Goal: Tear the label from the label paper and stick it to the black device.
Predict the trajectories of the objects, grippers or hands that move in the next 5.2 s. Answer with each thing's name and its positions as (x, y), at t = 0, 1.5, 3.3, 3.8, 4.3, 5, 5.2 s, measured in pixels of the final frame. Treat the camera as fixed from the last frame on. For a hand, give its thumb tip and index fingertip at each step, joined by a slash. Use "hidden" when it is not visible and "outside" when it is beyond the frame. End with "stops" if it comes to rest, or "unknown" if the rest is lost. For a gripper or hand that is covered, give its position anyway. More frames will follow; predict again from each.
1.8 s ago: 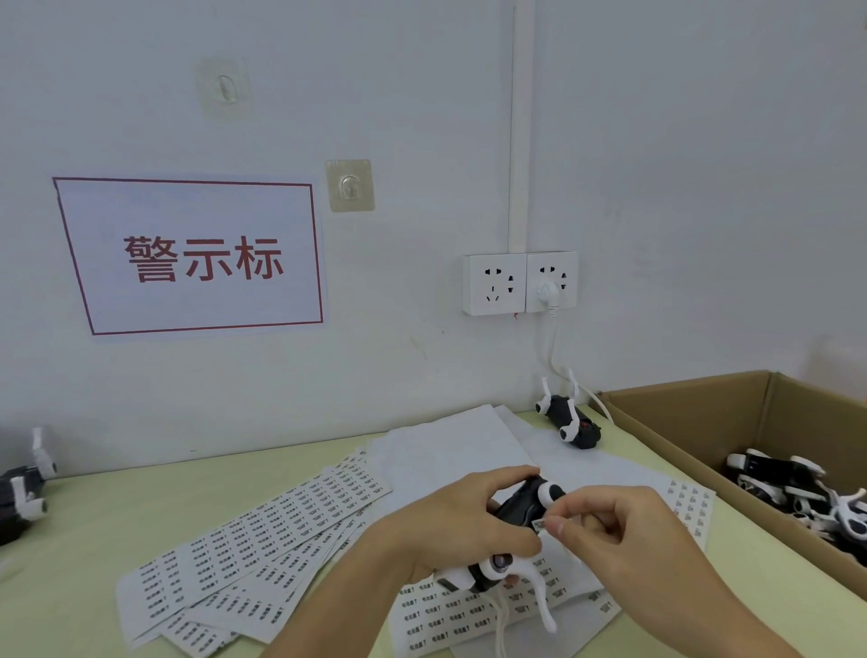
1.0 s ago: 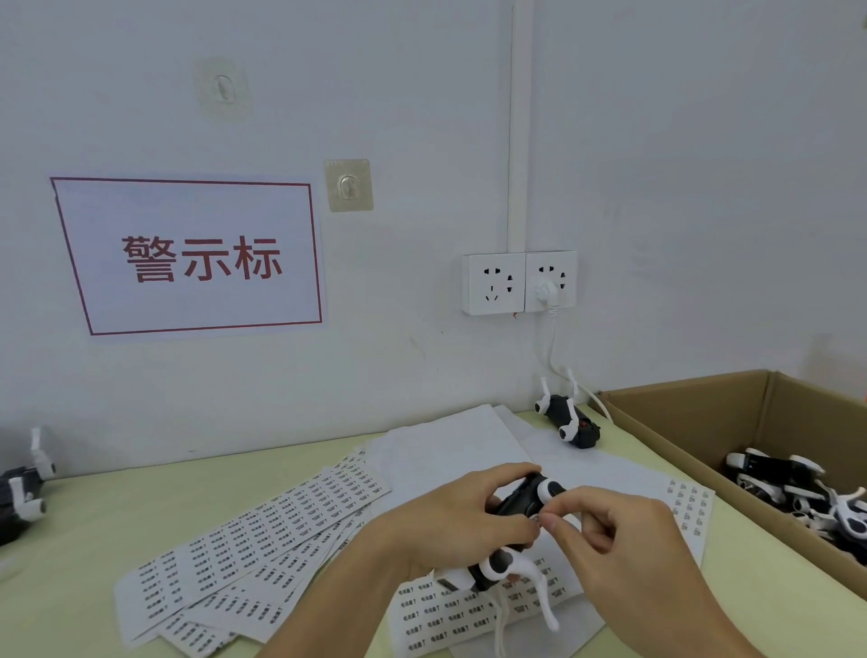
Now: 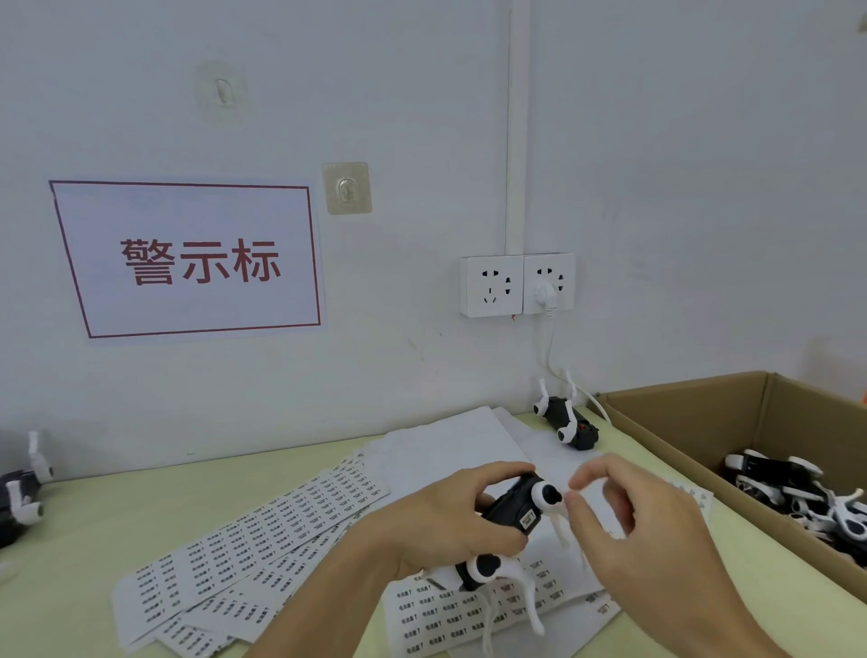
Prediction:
black robot dog toy with white legs: (501, 524) (526, 491) hidden hidden hidden hidden hidden
black robot dog toy with white legs: (14, 498) (14, 498) (14, 498) (14, 498) outside (330, 404) (465, 448)
small white printed label: (528, 518) (551, 489) hidden hidden hidden hidden hidden
left hand: (522, 535)/(539, 465) (497, 456)/(513, 443) (147, 444)/(126, 442) (101, 501)/(63, 506) (70, 475)/(15, 464) (292, 358)/(319, 347) (408, 414)/(417, 394)
right hand: (559, 502)/(564, 500) (553, 493)/(551, 470) (677, 484)/(675, 460) (654, 475)/(638, 461) (646, 473)/(629, 461) (602, 493)/(573, 498) (561, 500)/(538, 509)

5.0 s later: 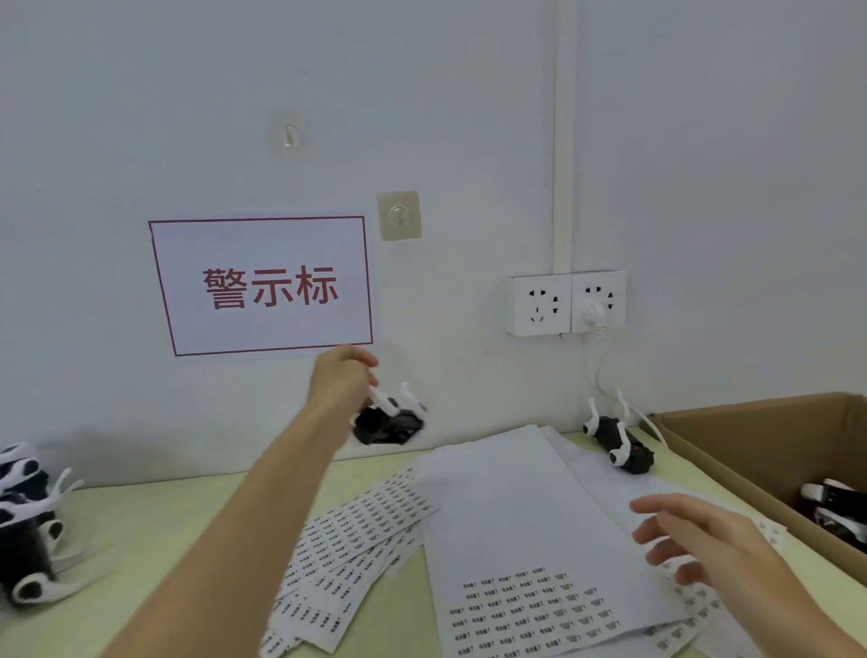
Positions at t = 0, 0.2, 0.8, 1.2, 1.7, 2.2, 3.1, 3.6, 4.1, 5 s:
black robot dog toy with white legs: (387, 423) (517, 471) (672, 502) (680, 562) (602, 477) (601, 498) hidden hidden hidden hidden
black robot dog toy with white legs: hidden hidden hidden hidden hidden hidden hidden hidden (48, 464) (211, 420)
left hand: (351, 377)/(375, 367) (459, 433)/(469, 415) (594, 475)/(603, 478) (663, 537)/(662, 482) (602, 471)/(575, 444) (568, 470)/(578, 458) (440, 444)/(446, 451) (171, 472)/(164, 444) (122, 468)/(127, 448) (202, 426)/(201, 418)
right hand: (661, 523)/(630, 526) (617, 527)/(593, 535) (674, 485)/(629, 475) (652, 534)/(633, 554) (667, 487)/(645, 457) (654, 493)/(633, 471) (705, 536)/(674, 536) (694, 528)/(665, 545) (692, 528)/(664, 546) (687, 529)/(664, 549)

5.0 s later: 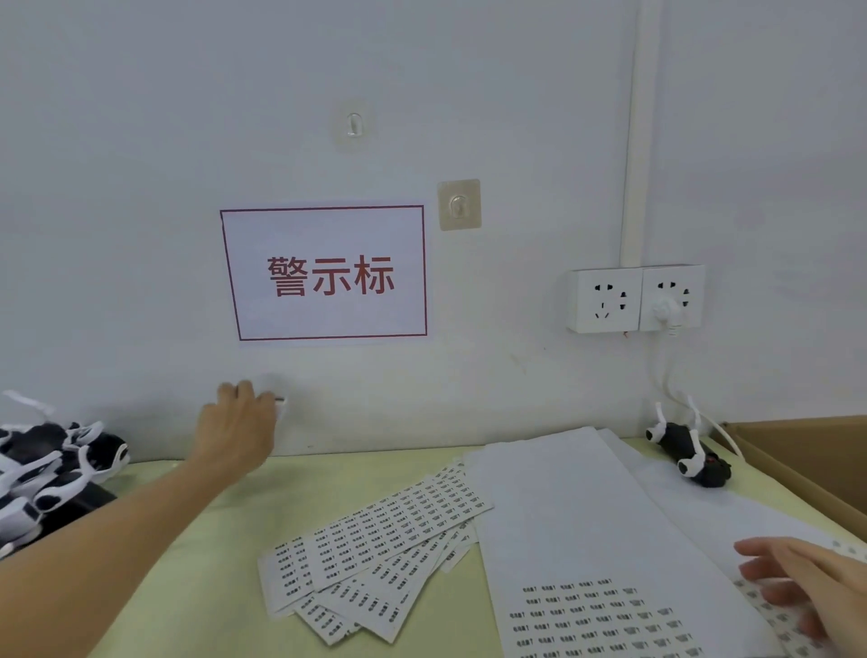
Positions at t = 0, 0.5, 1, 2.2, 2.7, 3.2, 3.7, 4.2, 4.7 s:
black robot dog toy with white legs: (271, 403) (555, 439) (687, 501) (596, 495) stops
left hand: (263, 408)/(262, 400) (500, 369)/(512, 423) (616, 462)/(612, 465) outside/(668, 638) (677, 622)/(668, 610) (674, 625)/(653, 605) (677, 637)/(654, 617) (704, 611)/(673, 607) (678, 608)/(668, 617)
right hand: (776, 554)/(748, 573) (710, 545)/(686, 536) (703, 540)/(725, 483) (720, 562)/(720, 524) (687, 596)/(697, 634) (695, 606)/(703, 628) (690, 638)/outside (686, 626)/(696, 649) (691, 634)/(702, 657)

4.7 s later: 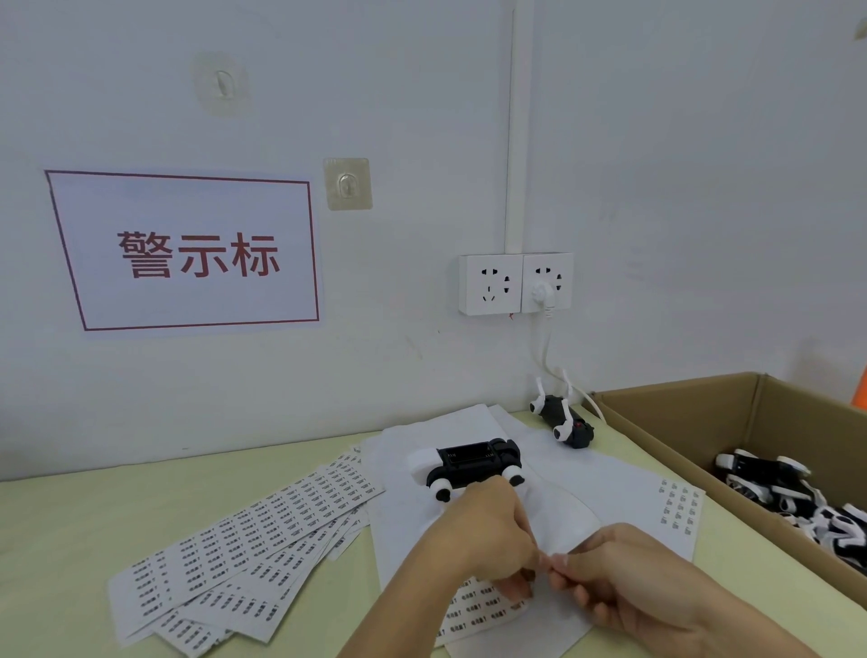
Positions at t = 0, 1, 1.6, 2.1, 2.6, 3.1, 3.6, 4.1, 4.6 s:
small white printed label: hidden hidden (537, 561) hidden hidden hidden hidden (560, 473) (565, 485)
left hand: (540, 555)/(533, 564) (553, 546)/(538, 571) (522, 559)/(530, 570) (517, 546)/(520, 561) (512, 486)/(508, 502) (530, 465)/(530, 480) (549, 476)/(553, 491) (547, 470)/(566, 482) (552, 477)/(562, 486)
right hand: (550, 575)/(555, 592) (554, 567)/(558, 582) (545, 564)/(552, 579) (559, 563)/(565, 574) (555, 516)/(536, 528) (554, 515)/(531, 495) (559, 505)/(532, 493) (577, 486)/(554, 480) (590, 490)/(566, 489)

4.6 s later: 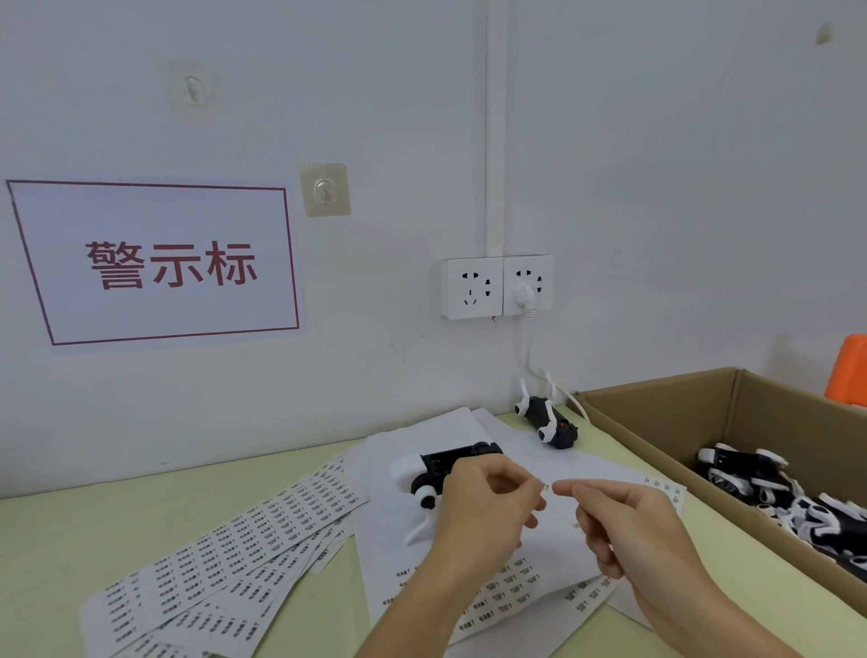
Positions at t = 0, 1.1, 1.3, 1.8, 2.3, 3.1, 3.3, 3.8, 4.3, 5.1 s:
black robot dog toy with white legs: (447, 465) (447, 465) (460, 463) (450, 464) (480, 484) (496, 523) (497, 525) (507, 520) stops
small white printed label: (547, 487) (559, 481) (553, 490) (542, 501) (589, 457) (546, 498) (547, 501) (543, 522) (537, 522) (535, 518)
left hand: (534, 480)/(544, 489) (510, 453)/(524, 463) (473, 453)/(483, 424) (442, 476)/(443, 451) (508, 495)/(494, 483) (509, 540)/(533, 468) (514, 537)/(538, 470) (532, 533)/(552, 465) (535, 530)/(554, 466) (538, 515)/(551, 464)
right hand: (573, 492)/(549, 491) (563, 485)/(558, 490) (559, 490)/(556, 501) (543, 502)/(546, 512) (595, 463)/(586, 466) (545, 493)/(546, 506) (547, 496)/(546, 508) (540, 513)/(544, 527) (538, 520)/(543, 535) (537, 523)/(539, 533)

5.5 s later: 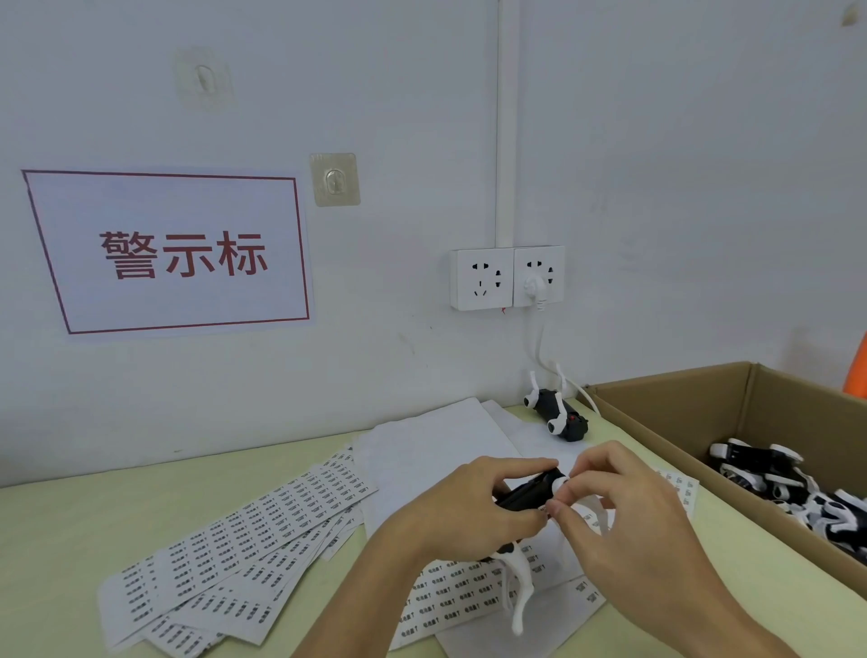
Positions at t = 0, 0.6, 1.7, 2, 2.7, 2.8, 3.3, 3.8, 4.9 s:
left hand: (546, 505)/(561, 454) (534, 530)/(561, 457) (539, 513)/(563, 447) (539, 507)/(562, 444) (548, 490)/(563, 441) (548, 491)/(563, 442) (544, 488)/(565, 437) (544, 488)/(569, 433) (522, 536)/(523, 477)
right hand: (551, 513)/(553, 521) (552, 493)/(553, 508) (542, 503)/(550, 519) (540, 502)/(546, 513) (540, 501)/(544, 509) (538, 503)/(543, 510) (536, 502)/(542, 505) (539, 491)/(546, 435) (533, 514)/(527, 492)

